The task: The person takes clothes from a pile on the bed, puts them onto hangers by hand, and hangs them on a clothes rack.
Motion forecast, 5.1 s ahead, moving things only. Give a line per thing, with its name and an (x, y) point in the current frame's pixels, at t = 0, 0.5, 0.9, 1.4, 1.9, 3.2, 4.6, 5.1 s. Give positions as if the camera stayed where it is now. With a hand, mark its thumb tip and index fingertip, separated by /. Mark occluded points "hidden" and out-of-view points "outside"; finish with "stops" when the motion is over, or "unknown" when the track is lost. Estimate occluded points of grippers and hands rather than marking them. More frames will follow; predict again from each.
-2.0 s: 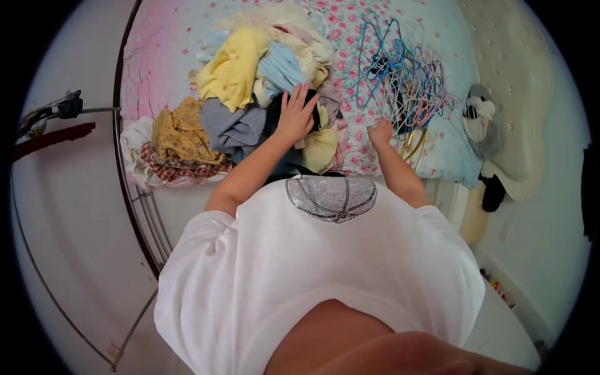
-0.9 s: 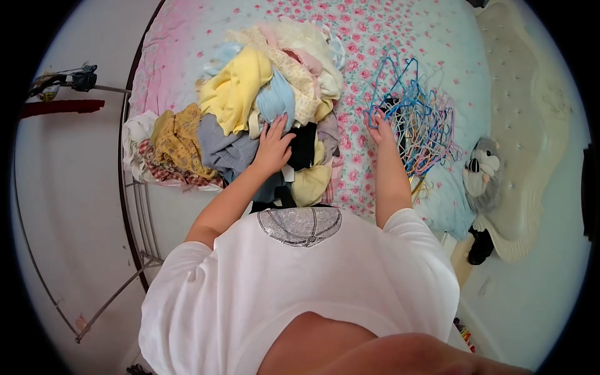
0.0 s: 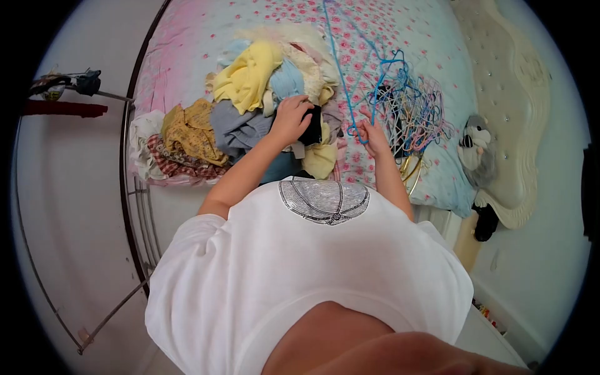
blue plastic hanger: (357, 66) (270, 84) (239, 118) (261, 128) (293, 121) (285, 121) (194, 118) (189, 122)
white shirt: (146, 136) (146, 136) (146, 136) (146, 136) (146, 136) (146, 136) (148, 129) (147, 124)
left hand: (309, 116)/(311, 107) (232, 119)/(226, 103) (196, 116)/(192, 106) (218, 129)/(218, 125) (251, 111)/(251, 107) (239, 114)/(242, 106) (145, 145)/(144, 143) (146, 124)/(148, 120)
right hand: (364, 118)/(361, 110) (310, 128)/(304, 122) (290, 143)/(287, 142) (277, 128)/(282, 119) (297, 107)/(310, 116) (280, 110)/(290, 115) (189, 119)/(196, 121) (182, 125)/(186, 117)

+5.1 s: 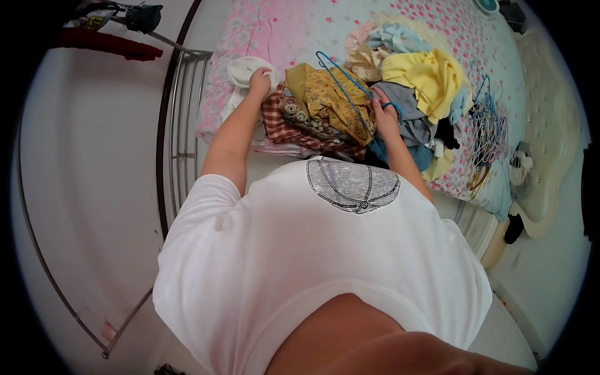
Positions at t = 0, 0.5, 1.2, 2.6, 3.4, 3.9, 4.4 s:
blue plastic hanger: (356, 92) (370, 79) (406, 52) (405, 72) (382, 62) (402, 70) (378, 82)
white shirt: (247, 75) (337, 90) (358, 57) (349, 76) (344, 79) (329, 78) (320, 77)
left hand: (268, 75)/(268, 70) (352, 62)/(355, 57) (303, 61)/(305, 56) (334, 29)/(337, 35) (350, 33)/(349, 27) (318, 29)/(312, 25) (303, 22)/(297, 17)
right hand: (374, 97)/(373, 89) (349, 89)/(362, 61) (410, 39)/(406, 38) (405, 62)/(403, 60) (372, 69)/(378, 58) (412, 61)/(411, 63) (400, 77)/(399, 83)

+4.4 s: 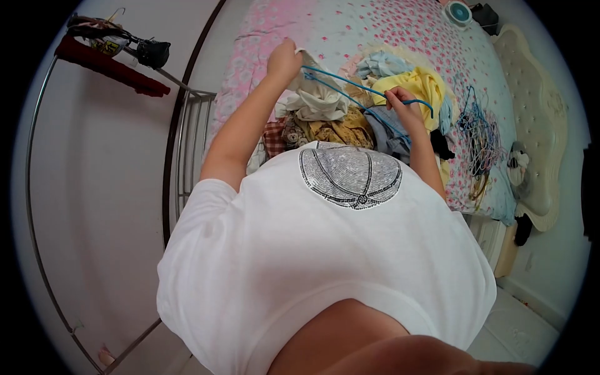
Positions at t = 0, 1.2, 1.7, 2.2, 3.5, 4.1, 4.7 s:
blue plastic hanger: (367, 99) (364, 89) (358, 81) (336, 55) (286, 64) (270, 75) (271, 62)
white shirt: (317, 96) (309, 70) (309, 88) (302, 85) (299, 90) (288, 97) (288, 92)
left hand: (299, 53)/(294, 49) (357, 85)/(357, 74) (347, 69)/(343, 63) (314, 50)/(310, 46) (273, 67)/(267, 66) (252, 74)/(246, 78) (248, 60)/(244, 65)
right hand: (386, 91)/(386, 97) (380, 74)/(376, 78) (356, 52)/(353, 54) (336, 91)/(340, 80) (371, 72)/(374, 55) (366, 82)/(369, 80) (376, 80)/(361, 80)

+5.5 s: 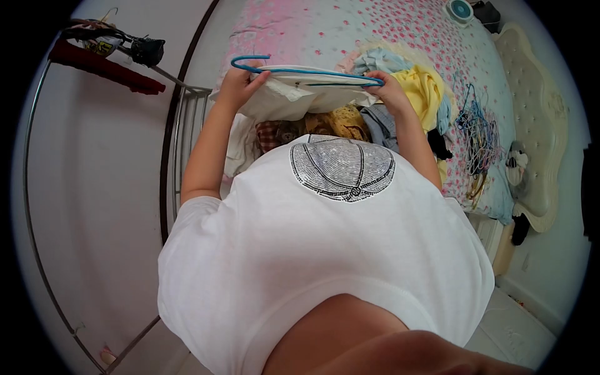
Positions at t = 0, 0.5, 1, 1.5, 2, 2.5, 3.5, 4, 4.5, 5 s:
blue plastic hanger: (279, 73) (273, 72) (292, 67) (308, 45) (313, 61) (336, 74) (340, 96) (333, 70) (336, 78) (337, 84)
white shirt: (292, 96) (291, 96) (296, 93) (296, 85) (299, 108) (308, 121) (304, 128) (318, 116) (315, 119) (314, 121)
left hand: (267, 73)/(262, 71) (262, 71)/(260, 73) (269, 56)/(271, 62) (294, 36)/(296, 45) (309, 82)/(305, 66) (330, 102)/(331, 84) (327, 111)/(323, 110) (327, 86)/(325, 82) (329, 91)/(329, 87) (327, 96)/(327, 93)
right hand: (364, 88)/(365, 79) (371, 83)/(362, 74) (368, 87)/(364, 81) (315, 95)/(317, 83) (338, 90)/(338, 93) (338, 99)/(334, 94) (330, 114)/(330, 112) (334, 92)/(337, 90) (331, 97)/(336, 92) (329, 98)/(334, 94)

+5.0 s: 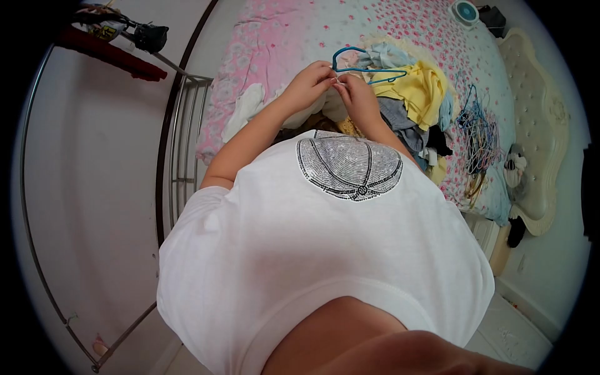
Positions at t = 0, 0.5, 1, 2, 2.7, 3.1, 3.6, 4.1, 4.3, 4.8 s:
blue plastic hanger: (343, 72) (344, 71) (314, 57) (302, 73) (289, 69) (281, 63) (309, 72) (302, 64) (304, 66) (315, 57)
white shirt: (319, 107) (321, 106) (314, 95) (309, 90) (309, 89) (307, 86) (319, 87) (317, 85) (321, 88) (327, 85)
left hand: (332, 82)/(332, 80) (335, 82)/(333, 82) (302, 60)/(285, 62) (287, 54)/(286, 51) (275, 55)/(274, 54) (267, 54)/(264, 54) (309, 68)/(300, 64) (299, 54)/(294, 52) (304, 55)/(302, 51) (292, 52)/(290, 44)
right hand: (335, 85)/(339, 82) (343, 80)/(345, 82) (377, 87)/(375, 90) (364, 75)/(367, 77) (374, 78)/(378, 77) (377, 76)/(380, 77) (372, 62)/(366, 70) (349, 76)/(359, 63) (348, 75)/(352, 64) (373, 59)/(377, 54)

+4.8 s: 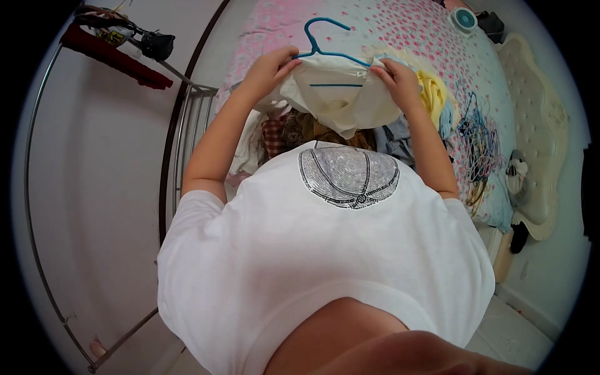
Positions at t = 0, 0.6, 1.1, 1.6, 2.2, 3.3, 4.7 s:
blue plastic hanger: (319, 67) (337, 56) (333, 55) (341, 61) (351, 70) (355, 73) (354, 80)
white shirt: (330, 96) (333, 86) (328, 83) (331, 89) (332, 93) (334, 100) (335, 105)
left hand: (297, 63)/(295, 56) (297, 53)/(302, 45) (295, 56)/(298, 43) (292, 79)/(313, 71) (309, 73)/(315, 69) (328, 87)/(329, 84) (332, 92)/(329, 90)
right hand: (374, 69)/(377, 65) (368, 79)/(362, 69) (374, 88)/(370, 84) (364, 73)/(364, 74) (353, 88)/(358, 84) (340, 80)/(338, 84) (336, 97)/(336, 94)

